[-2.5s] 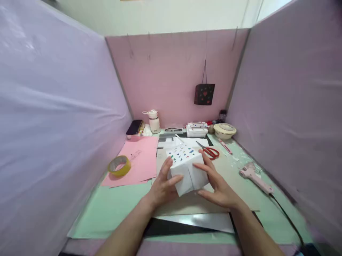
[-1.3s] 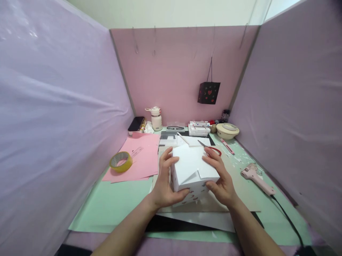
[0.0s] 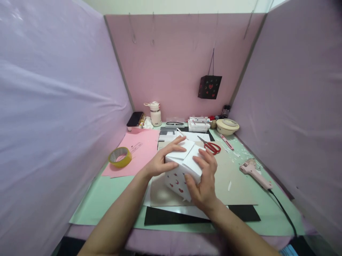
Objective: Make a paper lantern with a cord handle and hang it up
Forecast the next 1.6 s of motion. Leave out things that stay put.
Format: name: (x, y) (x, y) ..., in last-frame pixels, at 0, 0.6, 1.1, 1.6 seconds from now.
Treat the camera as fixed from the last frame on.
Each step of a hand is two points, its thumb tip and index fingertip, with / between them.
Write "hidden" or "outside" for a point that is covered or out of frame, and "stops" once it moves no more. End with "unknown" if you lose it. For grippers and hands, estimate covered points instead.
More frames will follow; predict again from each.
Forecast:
white decorated paper lantern box: (184, 169) (182, 172) (177, 167) (177, 162)
left hand: (179, 168)/(186, 153) (167, 164)/(175, 161) (173, 181)/(179, 164) (157, 172)/(167, 151)
right hand: (189, 176)/(195, 160) (198, 181)/(191, 148) (181, 181)/(179, 155) (208, 125)/(207, 127)

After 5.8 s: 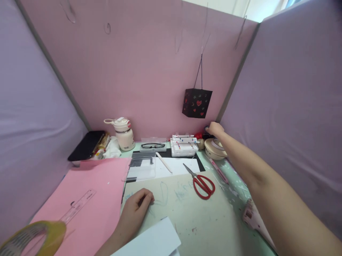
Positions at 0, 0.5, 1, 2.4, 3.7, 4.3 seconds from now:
left hand: (151, 193)/(151, 202) (151, 193)/(151, 203) (151, 193)/(151, 203) (151, 192)/(151, 204) (152, 194)/(151, 204) (159, 167)/(163, 167)

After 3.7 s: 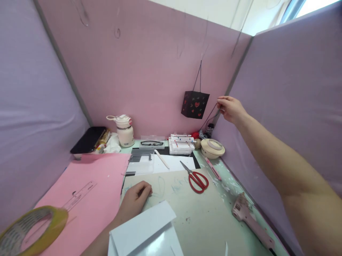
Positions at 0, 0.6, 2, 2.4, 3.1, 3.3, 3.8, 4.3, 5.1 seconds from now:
red-handled scissors: (195, 178) (195, 178) (188, 174) (186, 168) (187, 168) (185, 166) (185, 166) (186, 159) (195, 176)
black cord piece: (211, 114) hidden (158, 165) (155, 166) (156, 170) (155, 169) (154, 170) (157, 172) (160, 144)
left hand: (150, 185)/(150, 195) (158, 160)/(162, 161) (163, 164)/(163, 168) (162, 165)/(163, 169) (162, 168)/(164, 171) (163, 168)/(164, 172) (161, 167)/(162, 170) (173, 155)/(172, 158) (167, 137)/(167, 140)
right hand: (216, 101)/(218, 99) (183, 136)/(180, 138) (181, 170)/(187, 179) (178, 163)/(186, 171) (180, 160)/(185, 170) (178, 157)/(183, 168) (175, 160)/(185, 168) (176, 154)/(185, 160) unknown

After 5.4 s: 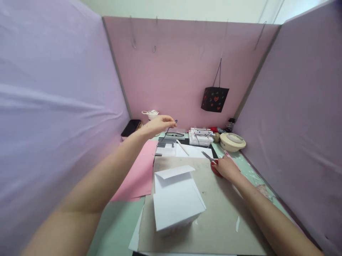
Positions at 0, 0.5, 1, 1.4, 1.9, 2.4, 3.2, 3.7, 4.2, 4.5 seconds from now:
white decorated paper lantern box: (177, 200) (177, 200) (177, 200) (177, 200) (177, 200) (177, 200) (180, 202) (181, 201) (185, 194) (187, 191)
red-handled scissors: (213, 163) (223, 179) stops
black cord piece: (166, 133) (226, 174) outside (222, 223) (222, 236) stops
left hand: (176, 124)/(176, 128) (175, 113)/(178, 133) outside outside (163, 250)/(152, 169) (166, 242)/(160, 170) (180, 237)/(157, 184) (177, 225)/(159, 187) (188, 239)/(178, 197) (192, 233)/(179, 196)
right hand: (214, 162)/(217, 165) (241, 155)/(203, 117) (288, 244)/(275, 250) (240, 193)/(235, 196) (200, 245)/(204, 189) (188, 227)/(185, 203) outside/(195, 184) (199, 222)/(203, 200) (210, 227)/(215, 221) (221, 221)/(216, 218)

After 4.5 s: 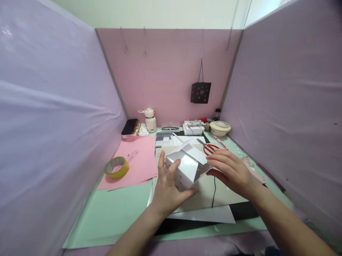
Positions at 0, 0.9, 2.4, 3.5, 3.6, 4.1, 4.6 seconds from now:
pink hot glue gun: (251, 169) (247, 167) (207, 143) (206, 146) (206, 146) (207, 147) (208, 148)
left hand: (193, 189)/(180, 162) (188, 180)/(177, 163) stops
right hand: (210, 171)/(206, 165) (248, 173)/(253, 168) (206, 154)/(214, 160) (206, 157)/(213, 162) (206, 157)/(213, 162) (206, 158)/(216, 165) (207, 158)/(222, 167)

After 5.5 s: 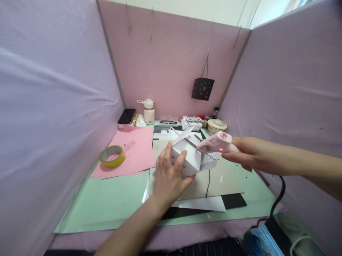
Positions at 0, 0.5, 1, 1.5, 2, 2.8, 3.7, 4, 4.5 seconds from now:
white decorated paper lantern box: (191, 154) (192, 155) (188, 152) (183, 151) (184, 150) (179, 157) (180, 157) (183, 159) (192, 161)
pink hot glue gun: (219, 143) (218, 145) (247, 127) (238, 157) (236, 158) (239, 163) stops
left hand: (189, 172)/(186, 153) (189, 171)/(186, 153) (189, 170)/(180, 151) (190, 169)/(177, 149) (189, 170)/(176, 149) (178, 172)/(165, 145) (175, 176)/(166, 145) (182, 180)/(168, 148) (189, 181)/(176, 148)
right hand: (220, 155)/(224, 159) (221, 158)/(236, 162) (250, 131)/(235, 144) (238, 161)/(238, 157) (233, 159)/(235, 152) (191, 164)/(181, 137) (187, 171)/(181, 142) (190, 177)/(186, 144) (203, 182)/(196, 145)

